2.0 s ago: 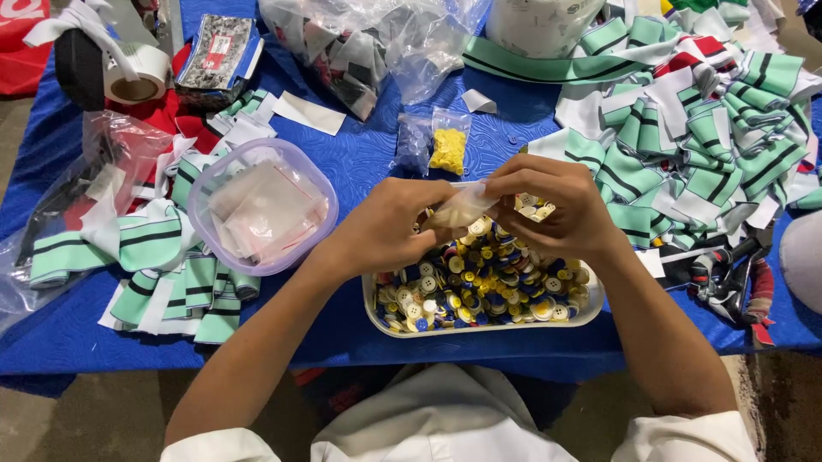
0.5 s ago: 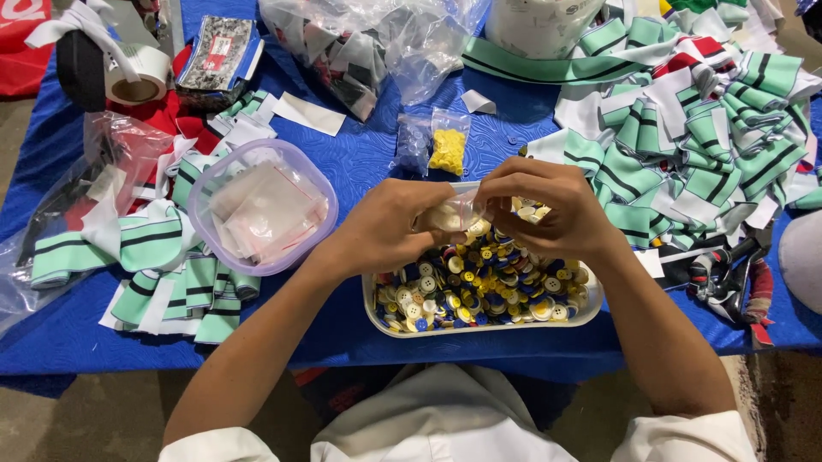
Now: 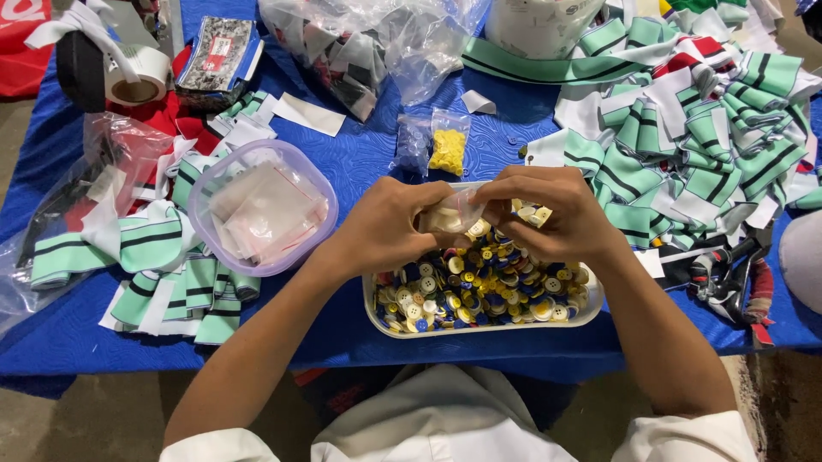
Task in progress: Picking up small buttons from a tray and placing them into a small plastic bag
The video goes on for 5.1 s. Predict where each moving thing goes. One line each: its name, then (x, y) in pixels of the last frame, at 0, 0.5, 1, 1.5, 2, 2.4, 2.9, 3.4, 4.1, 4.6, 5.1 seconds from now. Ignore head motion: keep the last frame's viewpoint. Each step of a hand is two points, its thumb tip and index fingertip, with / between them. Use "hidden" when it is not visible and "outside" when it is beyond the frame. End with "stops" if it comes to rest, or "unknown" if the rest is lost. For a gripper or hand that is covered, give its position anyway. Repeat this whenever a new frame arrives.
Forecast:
left hand: (466, 241)/(461, 212) (463, 238)/(456, 214) (463, 220)/(471, 199) (461, 231)/(468, 203) (462, 235)/(481, 189) (457, 229)/(475, 182) (457, 242)/(467, 185) (463, 226)/(460, 193) (472, 239)/(469, 204) (470, 233)/(461, 196) (471, 232)/(463, 185)
right hand: (489, 211)/(472, 205) (484, 210)/(470, 208) (484, 211)/(469, 204) (488, 222)/(466, 208) (493, 201)/(461, 193) (488, 209)/(475, 206) (482, 233)/(462, 226) (492, 203)/(479, 199) (475, 278)/(458, 252) (481, 224)/(460, 222) (488, 225)/(460, 217)

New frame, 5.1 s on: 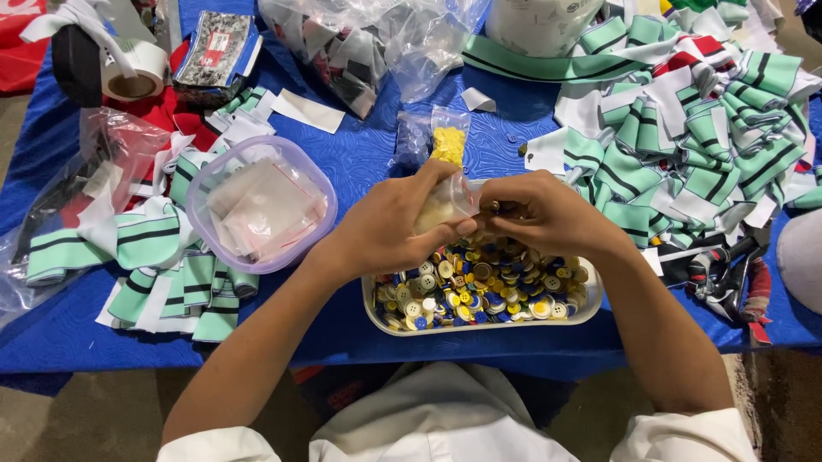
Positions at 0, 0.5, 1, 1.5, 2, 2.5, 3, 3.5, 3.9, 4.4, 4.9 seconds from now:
left hand: (471, 230)/(463, 183) (474, 229)/(462, 194) (472, 228)/(464, 196) (471, 229)/(465, 195) (472, 229)/(466, 197) (469, 228)/(464, 198) (468, 209)/(463, 180) (468, 215)/(460, 185) (463, 242)/(460, 200) (459, 238)/(461, 189) (454, 229)/(464, 190)
right hand: (488, 223)/(460, 215) (487, 221)/(458, 208) (484, 224)/(458, 211) (488, 219)/(457, 214) (488, 221)/(464, 215) (483, 215)/(468, 207) (484, 202)/(467, 197) (498, 194)/(476, 184) (486, 220)/(475, 203) (471, 226)/(458, 211) (483, 203)/(467, 189)

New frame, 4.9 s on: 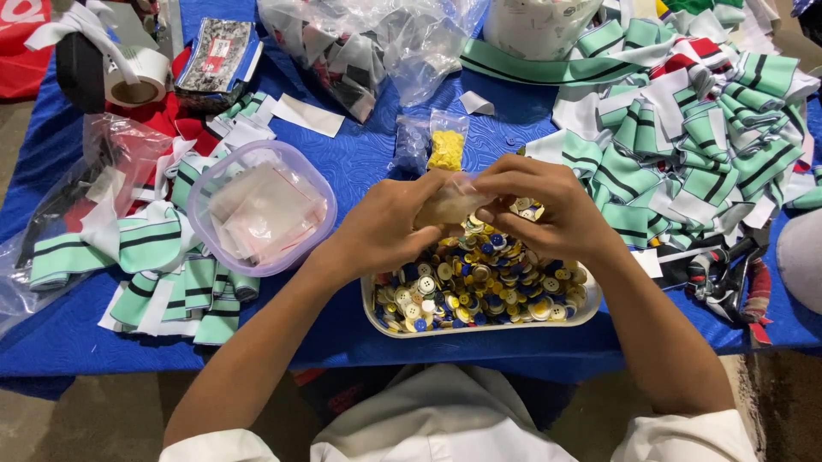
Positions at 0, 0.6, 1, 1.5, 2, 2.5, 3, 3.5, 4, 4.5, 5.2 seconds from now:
left hand: (452, 231)/(463, 192) (465, 240)/(474, 203) (457, 232)/(469, 202) (459, 233)/(464, 210) (463, 238)/(472, 201) (461, 235)/(468, 213) (454, 231)/(453, 216) (459, 228)/(443, 221) (456, 217)/(470, 200) (459, 218)/(473, 196) (460, 230)/(455, 185)
right hand: (481, 205)/(465, 191) (476, 208)/(459, 205) (478, 210)/(459, 194) (480, 210)/(461, 202) (483, 204)/(467, 200) (478, 216)/(467, 211) (477, 218)/(462, 213) (476, 213)/(463, 204) (479, 204)/(466, 200) (481, 212)/(471, 211) (486, 215)/(475, 214)

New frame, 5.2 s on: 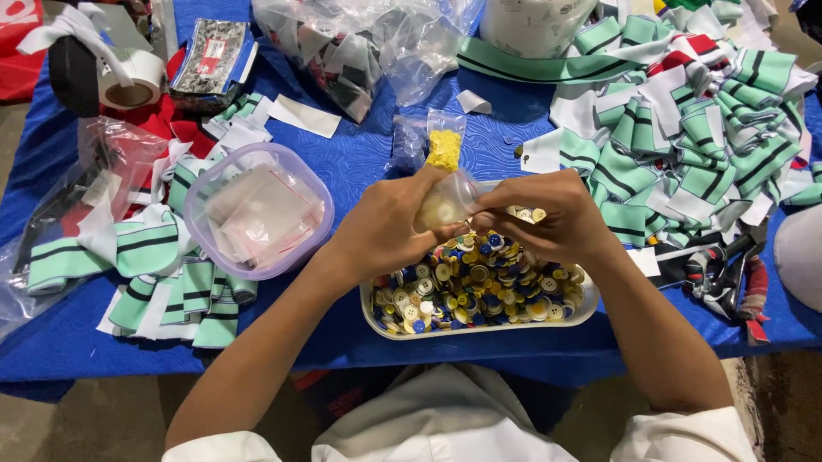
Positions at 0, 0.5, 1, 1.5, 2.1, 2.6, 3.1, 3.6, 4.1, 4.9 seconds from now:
left hand: (458, 231)/(452, 186) (465, 243)/(458, 199) (465, 234)/(466, 186) (460, 228)/(459, 190) (460, 220)/(457, 189) (462, 235)/(458, 198) (425, 226)/(443, 188) (447, 215)/(461, 197) (452, 219)/(461, 190) (460, 217)/(457, 195)
right hand: (484, 216)/(473, 216) (482, 215)/(469, 212) (498, 203)/(483, 196) (491, 211)/(479, 204) (489, 203)/(474, 186) (464, 280)/(459, 248) (469, 238)/(449, 225) (481, 218)/(466, 217) (481, 210)/(460, 205) (476, 206)/(472, 202)

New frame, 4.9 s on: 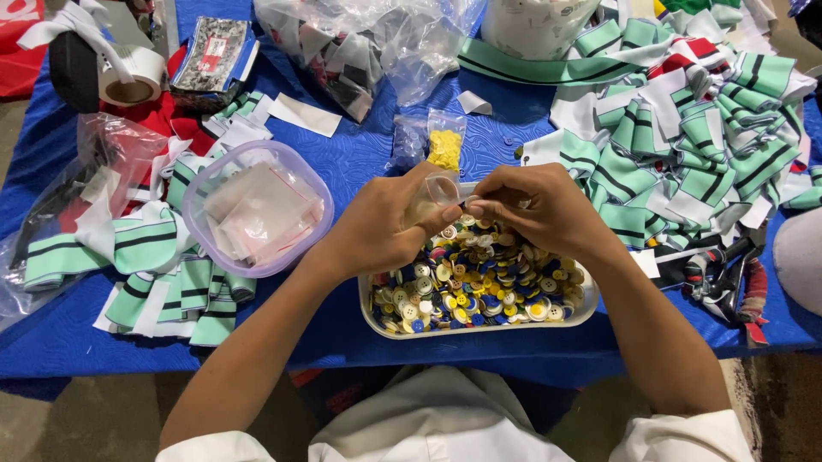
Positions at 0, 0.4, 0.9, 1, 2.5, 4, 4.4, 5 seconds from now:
small clear plastic bag of white buttons: (433, 198) (432, 196) (430, 204) (430, 204) (433, 207) (441, 215) (448, 209) (450, 204)
left hand: (458, 215)/(456, 194) (457, 214)/(455, 192) (465, 223)/(452, 195) (462, 222)/(451, 197) (463, 225)/(447, 205) (457, 246)/(467, 199) (462, 241)/(458, 211) (456, 231)/(469, 192)
right hand: (475, 205)/(471, 201) (484, 184)/(471, 198) (477, 222)/(460, 217) (482, 232)/(465, 224) (474, 224)/(455, 224) (469, 215)/(454, 209) (474, 214)/(459, 204) (481, 201)/(457, 189)

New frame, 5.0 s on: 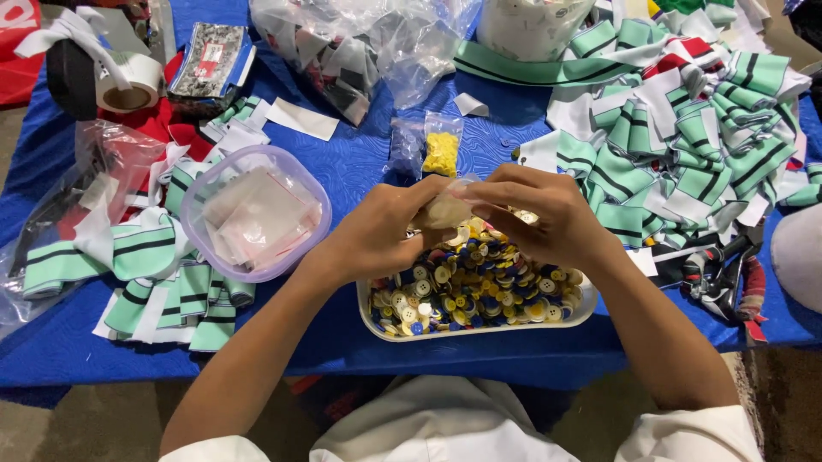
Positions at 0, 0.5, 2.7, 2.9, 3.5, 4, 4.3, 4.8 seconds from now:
left hand: (453, 233)/(466, 195) (452, 232)/(460, 198) (454, 216)/(454, 197) (456, 222)/(460, 192) (461, 226)/(456, 190) (460, 221)/(449, 205) (455, 212)/(465, 186) (453, 206)/(461, 177)
right hand: (478, 203)/(454, 192) (586, 259)/(568, 229) unknown

